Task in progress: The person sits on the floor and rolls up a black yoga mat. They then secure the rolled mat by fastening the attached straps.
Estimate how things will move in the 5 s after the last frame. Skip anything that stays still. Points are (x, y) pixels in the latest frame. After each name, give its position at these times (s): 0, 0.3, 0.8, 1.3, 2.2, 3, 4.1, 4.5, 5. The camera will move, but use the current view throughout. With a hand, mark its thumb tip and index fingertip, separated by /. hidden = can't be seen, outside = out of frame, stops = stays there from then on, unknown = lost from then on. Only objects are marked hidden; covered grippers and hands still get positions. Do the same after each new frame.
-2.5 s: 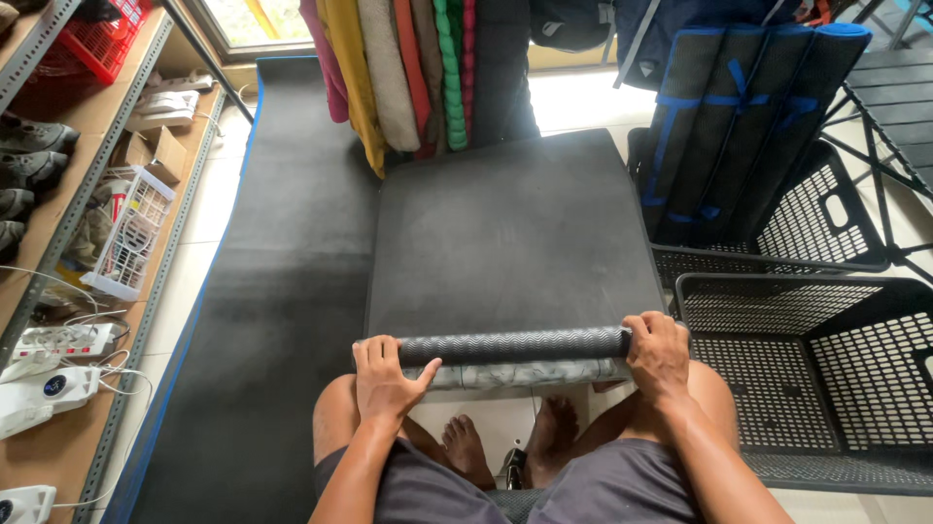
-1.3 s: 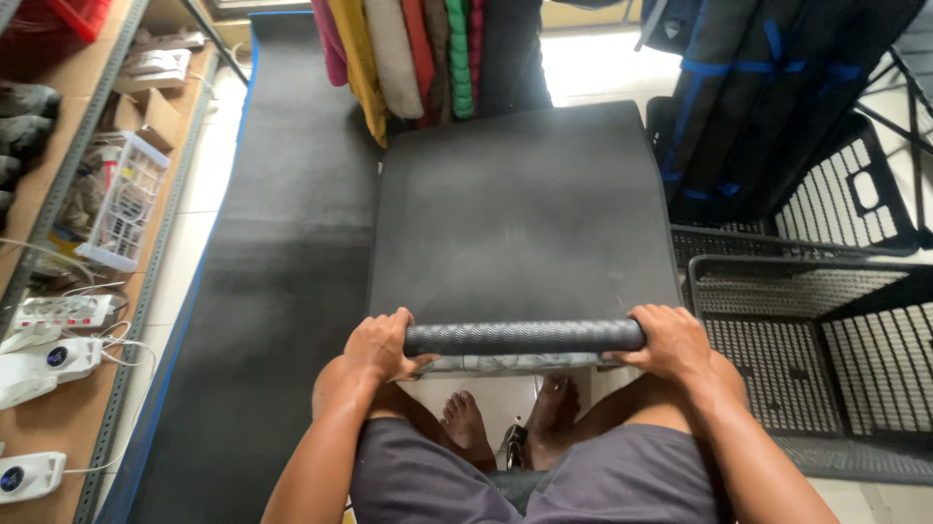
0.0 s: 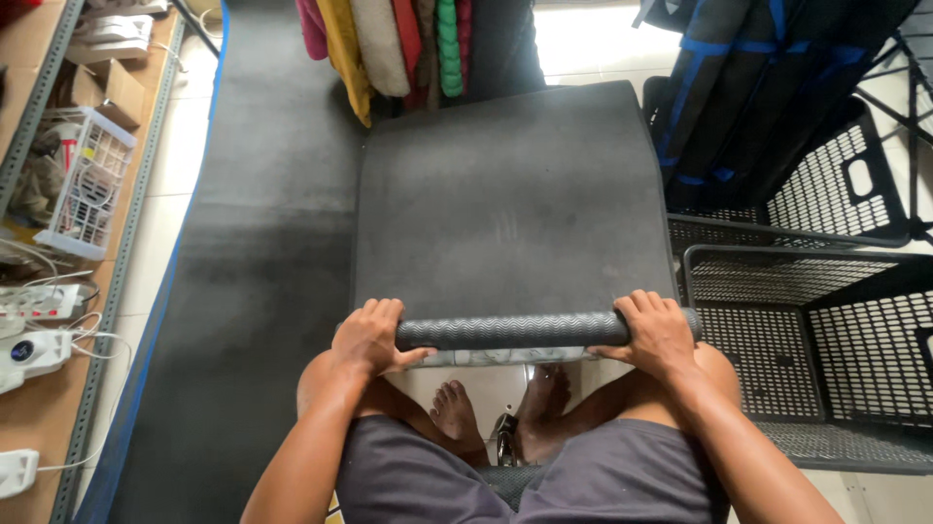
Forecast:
left hand: (426, 356)/(396, 321) (431, 357)/(396, 332) (462, 356)/(431, 328) (468, 359)/(462, 312) (494, 354)/(459, 331) (431, 358)/(387, 335) (438, 368)/(401, 326) (433, 358)/(399, 322) (434, 355)/(396, 339)
right hand: (596, 351)/(621, 311) (589, 351)/(616, 316) (578, 356)/(579, 309) (542, 350)/(548, 312) (535, 357)/(548, 325) (543, 355)/(553, 319) (602, 352)/(622, 311) (598, 361)/(623, 306) (601, 358)/(624, 321)

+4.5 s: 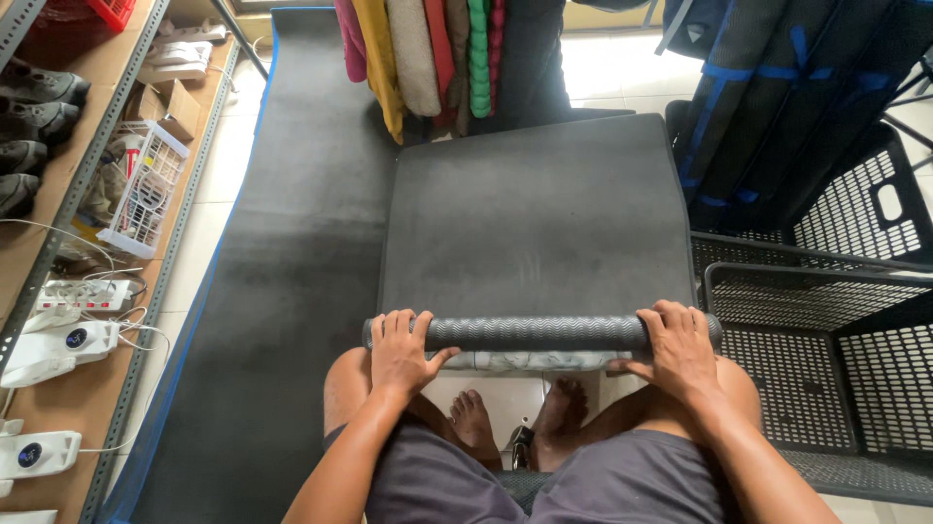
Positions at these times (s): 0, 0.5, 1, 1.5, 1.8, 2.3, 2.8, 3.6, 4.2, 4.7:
left hand: (456, 354)/(426, 318) (458, 350)/(423, 335) (459, 353)/(424, 335) (484, 359)/(454, 325) (517, 364)/(499, 317) (520, 357)/(501, 321) (527, 342)/(493, 333) (526, 345)/(494, 330) (458, 363)/(432, 316) (460, 350)/(429, 320)
right hand: (616, 365)/(642, 313) (620, 361)/(642, 327) (582, 375)/(592, 316) (544, 368)/(562, 323) (548, 367)/(563, 324) (551, 360)/(567, 323) (547, 358)/(567, 329) (622, 368)/(653, 325) (623, 357)/(650, 323) (622, 362)/(644, 319)

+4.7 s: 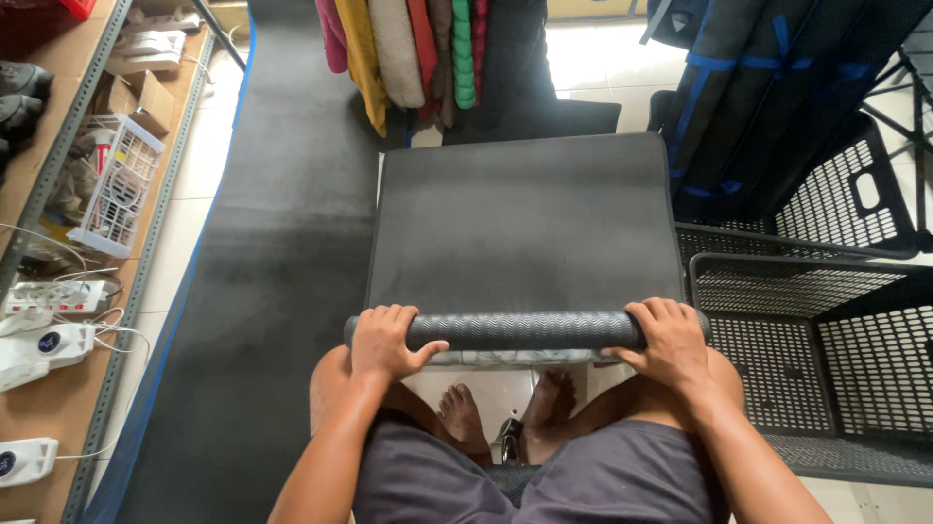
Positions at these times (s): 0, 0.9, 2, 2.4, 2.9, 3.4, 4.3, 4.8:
left hand: (445, 347)/(413, 317) (393, 329)/(377, 309) (380, 317)/(356, 311) (386, 309)/(365, 310) (382, 311)/(353, 298) (384, 312)/(356, 315) (384, 313)/(347, 321) (387, 310)/(358, 315)
right hand: (609, 355)/(629, 311) (603, 339)/(625, 311) (662, 309)/(688, 306) (665, 305)/(688, 304) (667, 304)/(691, 299) (668, 308)/(698, 308) (669, 307)/(698, 317) (668, 309)/(700, 323)

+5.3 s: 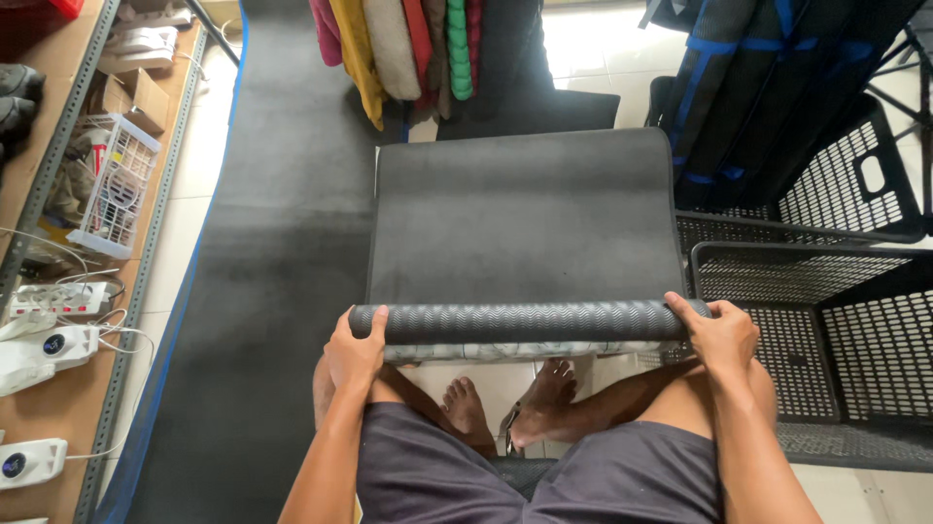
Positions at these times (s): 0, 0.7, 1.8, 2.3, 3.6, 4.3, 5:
left hand: (382, 307)/(354, 310) (389, 308)/(381, 312) (431, 344)/(395, 316) (391, 318)/(368, 290) (389, 297)/(361, 300) (392, 292)/(370, 301) (394, 291)/(370, 300)
right hand: (667, 297)/(697, 310) (658, 297)/(676, 308) (613, 352)/(645, 300) (608, 340)/(639, 298) (677, 291)/(689, 286) (670, 288)/(689, 293) (669, 289)/(685, 297)

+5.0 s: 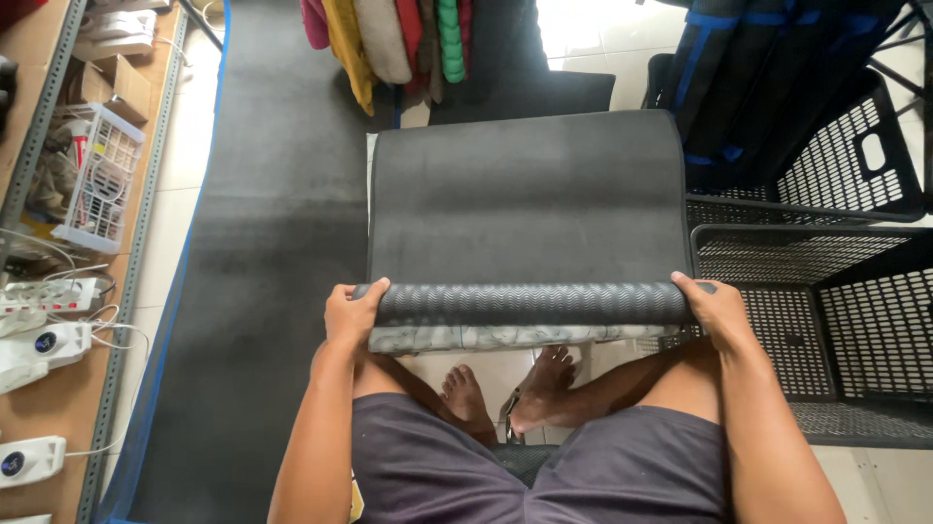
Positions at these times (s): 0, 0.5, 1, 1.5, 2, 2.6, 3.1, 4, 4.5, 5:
left hand: (390, 283)/(366, 293) (376, 290)/(360, 295) (378, 295)/(360, 301) (373, 295)/(333, 286) (426, 335)/(390, 296) (432, 326)/(403, 287) (429, 308)/(393, 297) (459, 328)/(422, 287) (459, 325)/(420, 283) (483, 326)/(458, 273)
right hand: (670, 275)/(686, 282) (670, 264)/(683, 262) (670, 264)/(682, 266) (671, 261)/(682, 274) (616, 296)/(657, 277) (615, 324)/(633, 271) (609, 320)/(632, 281) (596, 322)/(613, 272) (560, 322)/(584, 277) (559, 317)/(578, 267)

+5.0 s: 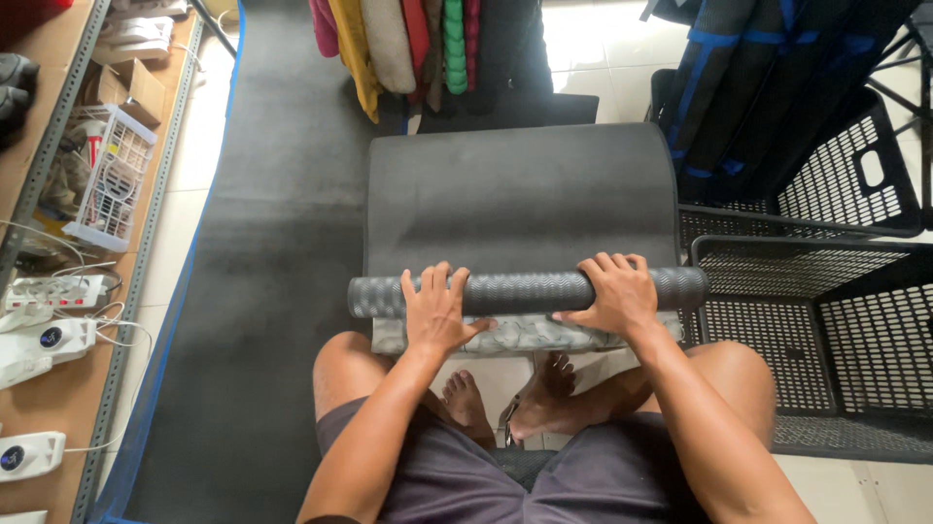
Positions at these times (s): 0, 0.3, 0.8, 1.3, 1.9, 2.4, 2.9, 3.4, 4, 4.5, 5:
left hand: (487, 326)/(463, 273) (487, 317)/(463, 279) (497, 336)/(464, 302) (464, 322)/(427, 299) (381, 305)/(358, 292) (379, 305)/(356, 293) (380, 301)/(357, 293) (386, 301)/(356, 311) (388, 302)/(362, 317) (387, 300)/(394, 300) (432, 332)/(409, 287)
right hand: (561, 319)/(580, 270) (560, 318)/(582, 272) (565, 330)/(585, 288) (563, 329)/(587, 288) (563, 324)/(583, 289) (676, 278)/(703, 269) (677, 274)/(695, 274) (673, 273)/(708, 281) (672, 273)/(699, 277) (672, 272)/(684, 284) (616, 314)/(658, 267)

